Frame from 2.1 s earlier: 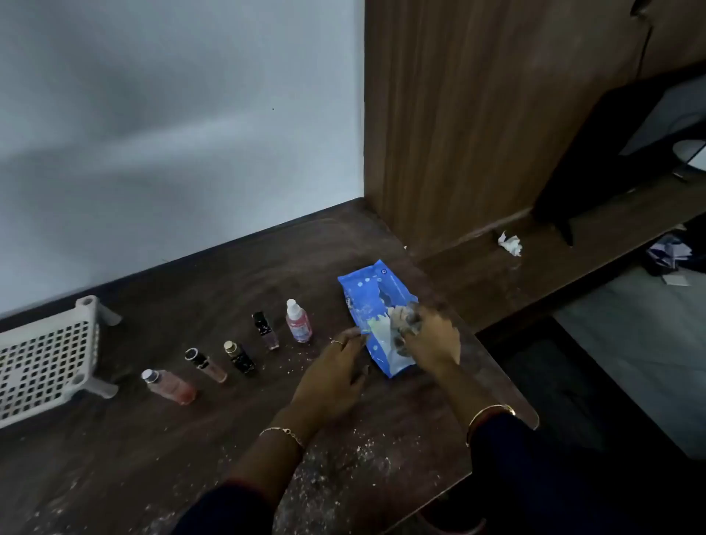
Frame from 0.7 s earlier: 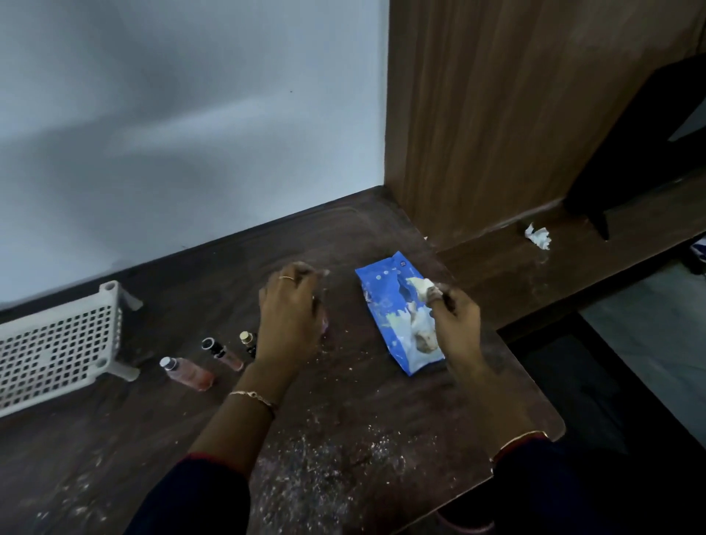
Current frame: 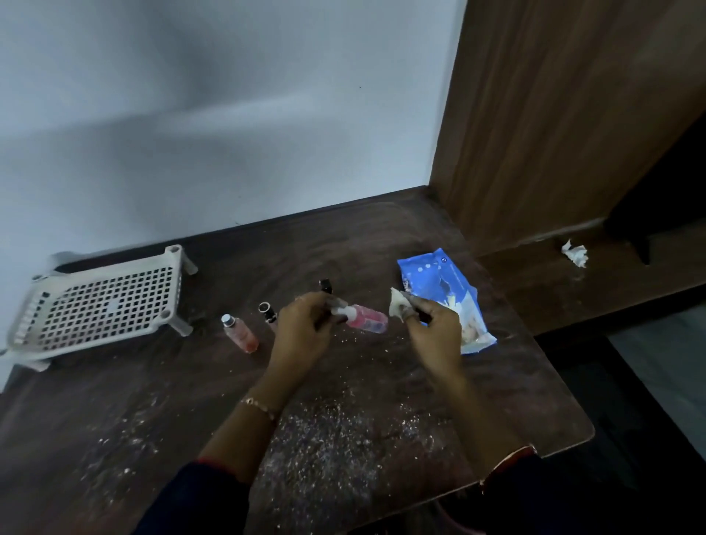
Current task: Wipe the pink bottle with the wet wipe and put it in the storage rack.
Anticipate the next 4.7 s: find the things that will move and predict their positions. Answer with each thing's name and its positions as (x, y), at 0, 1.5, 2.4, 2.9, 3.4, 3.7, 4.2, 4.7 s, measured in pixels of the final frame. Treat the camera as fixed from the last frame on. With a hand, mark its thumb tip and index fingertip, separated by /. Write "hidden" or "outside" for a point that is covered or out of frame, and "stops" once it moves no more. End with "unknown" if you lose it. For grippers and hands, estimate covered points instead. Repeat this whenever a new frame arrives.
white wet wipe: (399, 303) (352, 390) (391, 436) (390, 437) (399, 443) (393, 423) (401, 421) (413, 439)
pink spray bottle with white cap and blue label: (363, 318) (325, 400) (384, 461) (388, 434) (393, 418) (394, 418) (401, 418) (405, 428)
left hand: (339, 317)/(342, 304) (293, 415)/(292, 398) (383, 435)/(392, 438) (382, 407)/(379, 402) (397, 395)/(393, 379) (401, 390)/(392, 376) (407, 386)/(393, 380) (419, 395)/(395, 405)
right hand: (404, 310)/(401, 295) (371, 395)/(358, 387) (390, 436)/(400, 439) (388, 434)/(398, 443) (404, 441)/(416, 445) (399, 423)/(406, 434) (402, 420)/(409, 425) (414, 433)/(419, 445)

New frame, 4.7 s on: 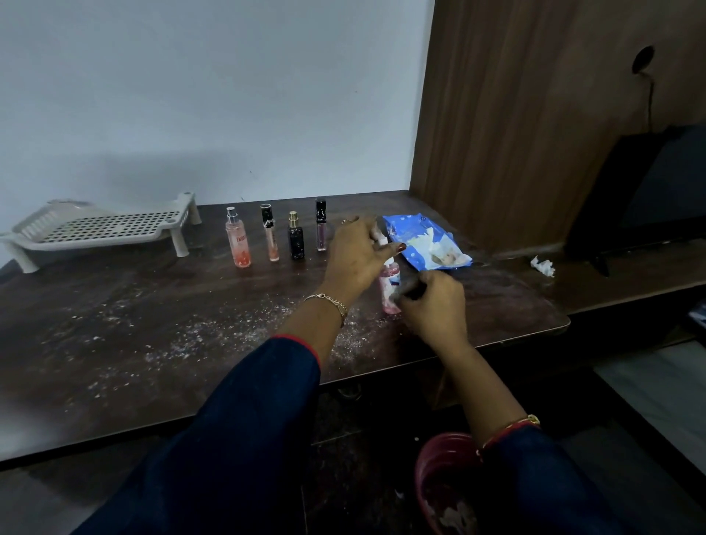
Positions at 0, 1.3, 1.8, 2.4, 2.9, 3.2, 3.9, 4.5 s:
white wet wipe: (397, 298) (387, 313) (376, 288) (395, 298) (402, 319) (395, 274) (390, 283) (384, 288)
pink spray bottle with white cap and blue label: (389, 283) (385, 283) (384, 291) (386, 281) (395, 283) (397, 288) (370, 267) (357, 288)
left hand: (402, 245)/(380, 244) (392, 242)/(384, 243) (392, 240)/(378, 245) (381, 251)/(374, 245) (396, 251)/(387, 243) (407, 248)/(391, 239) (352, 244)/(347, 236) (333, 277)/(325, 268)
right hand: (398, 296)/(403, 299) (401, 315)/(393, 315) (392, 293)/(386, 290) (413, 303)/(403, 297) (417, 317)/(410, 315) (407, 284)/(401, 280) (405, 293)/(393, 281) (394, 298)/(390, 296)

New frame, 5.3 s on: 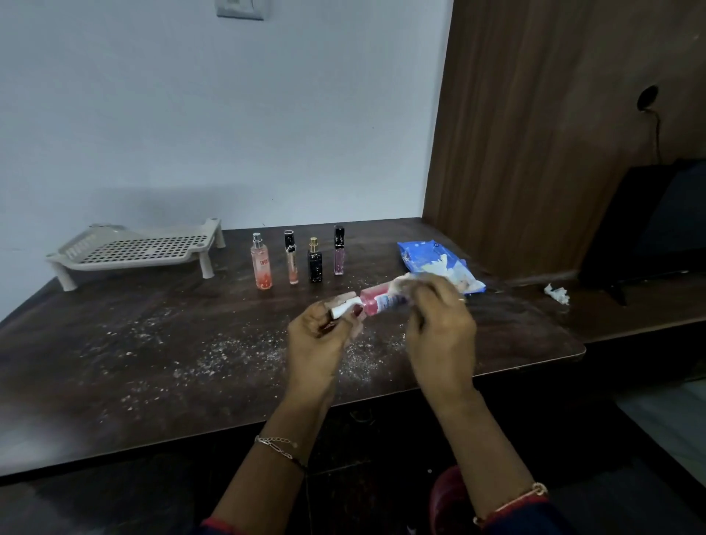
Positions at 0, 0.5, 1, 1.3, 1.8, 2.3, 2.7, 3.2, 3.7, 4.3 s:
white wet wipe: (400, 287) (417, 282) (356, 305) (404, 282) (378, 299) (395, 296) (398, 286) (393, 286) (398, 281) (343, 282)
pink spray bottle with white cap and blue label: (374, 300) (376, 297) (397, 292) (378, 307) (374, 307) (383, 307) (381, 306) (374, 296) (363, 292) (306, 303)
left hand: (357, 315)/(352, 302) (346, 299)/(347, 308) (357, 310)/(370, 314) (357, 311)/(367, 325) (355, 314)/(364, 330) (359, 318)/(377, 336) (362, 327)/(385, 339) (355, 317)/(377, 331) (340, 306)/(341, 311) (282, 307)/(282, 302)
right hand: (418, 303)/(401, 285) (426, 305)/(417, 283) (363, 320)/(357, 308) (429, 294)/(412, 275) (396, 314)/(376, 299) (416, 320)/(396, 296) (421, 312)/(398, 290) (405, 298)/(397, 287) (407, 291)/(397, 275) (342, 291)/(342, 285)

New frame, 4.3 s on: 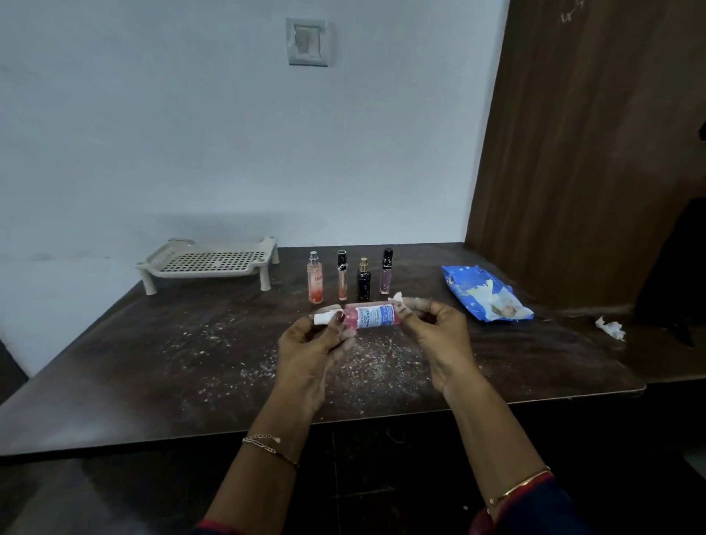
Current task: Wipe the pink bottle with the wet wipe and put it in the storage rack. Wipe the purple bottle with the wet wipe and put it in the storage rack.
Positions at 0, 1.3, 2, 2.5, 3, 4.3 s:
white wet wipe: (397, 300) (253, 267) (257, 279) (316, 269) (407, 239) (386, 255)
pink spray bottle with white cap and blue label: (365, 317) (237, 242) (239, 247) stops
left hand: (344, 319)/(343, 315) (230, 225)/(225, 217) (230, 230)/(230, 213) (284, 206)/(284, 193) (370, 234)/(372, 218) (375, 240)/(380, 223)
right hand: (396, 308)/(396, 302) (250, 265)/(258, 262) (253, 279)/(260, 275) (312, 270)/(323, 264) (403, 239)/(406, 240) (390, 252)/(387, 251)

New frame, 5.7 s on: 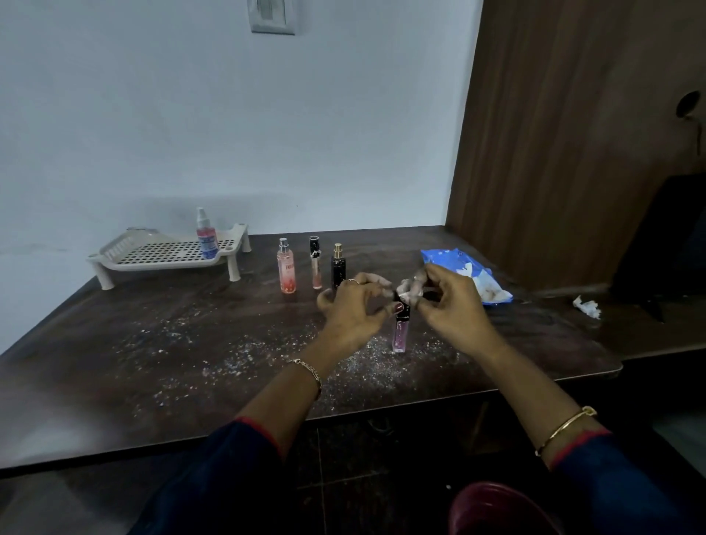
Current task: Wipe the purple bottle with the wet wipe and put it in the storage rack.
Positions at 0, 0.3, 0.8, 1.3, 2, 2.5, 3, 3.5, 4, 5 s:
white wet wipe: (408, 290) (422, 295) (427, 291) (408, 292) (409, 298) (417, 296) (404, 317) (398, 345) (391, 323) (402, 319)
left hand: (402, 306)/(405, 299) (401, 303)/(405, 294) (398, 304)/(399, 284) (378, 290)/(391, 282) (390, 290)/(391, 287) (406, 285)/(400, 281) (397, 293)/(396, 280) stops
right hand: (416, 299)/(416, 296) (439, 307)/(435, 307) (432, 291)/(433, 290) (414, 300)/(414, 295) (420, 307)/(416, 306) (421, 305)/(422, 298) (401, 319)/(410, 317) (404, 334)/(411, 343) (393, 317)/(401, 328) (396, 316)/(410, 310)

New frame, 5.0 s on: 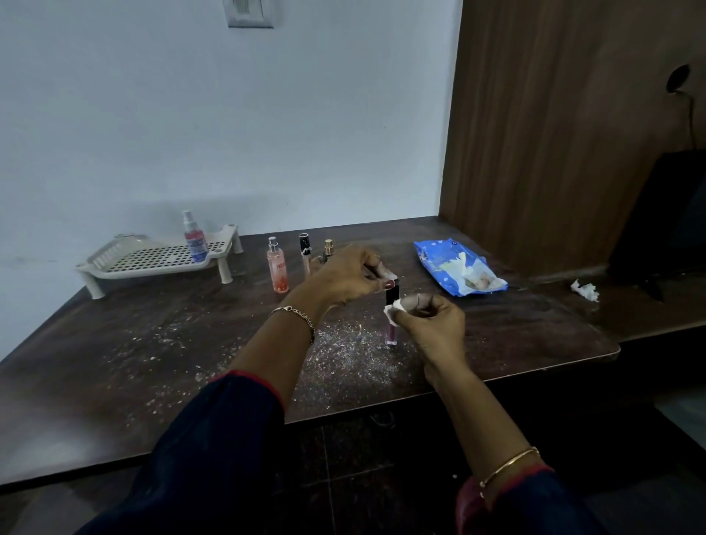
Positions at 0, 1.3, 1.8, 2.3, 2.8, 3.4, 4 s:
white wet wipe: (394, 312) (390, 322) (377, 319) (371, 321) (398, 329) (420, 347) (435, 358)
slim purple bottle with black cap: (392, 313) (382, 316) (362, 323) (362, 323) (391, 332) (411, 347) (421, 355)
left hand: (386, 283)/(385, 277) (374, 301)/(368, 288) (340, 326)/(336, 307) (362, 330)/(357, 312) (396, 337)/(388, 311) (409, 352)/(402, 328) (405, 355)/(395, 332)
right hand: (388, 309)/(402, 303) (390, 320)/(396, 317) (383, 321)/(376, 315) (382, 329)/(370, 321) (412, 339)/(397, 329) (432, 355)/(419, 350) (440, 362)/(427, 358)

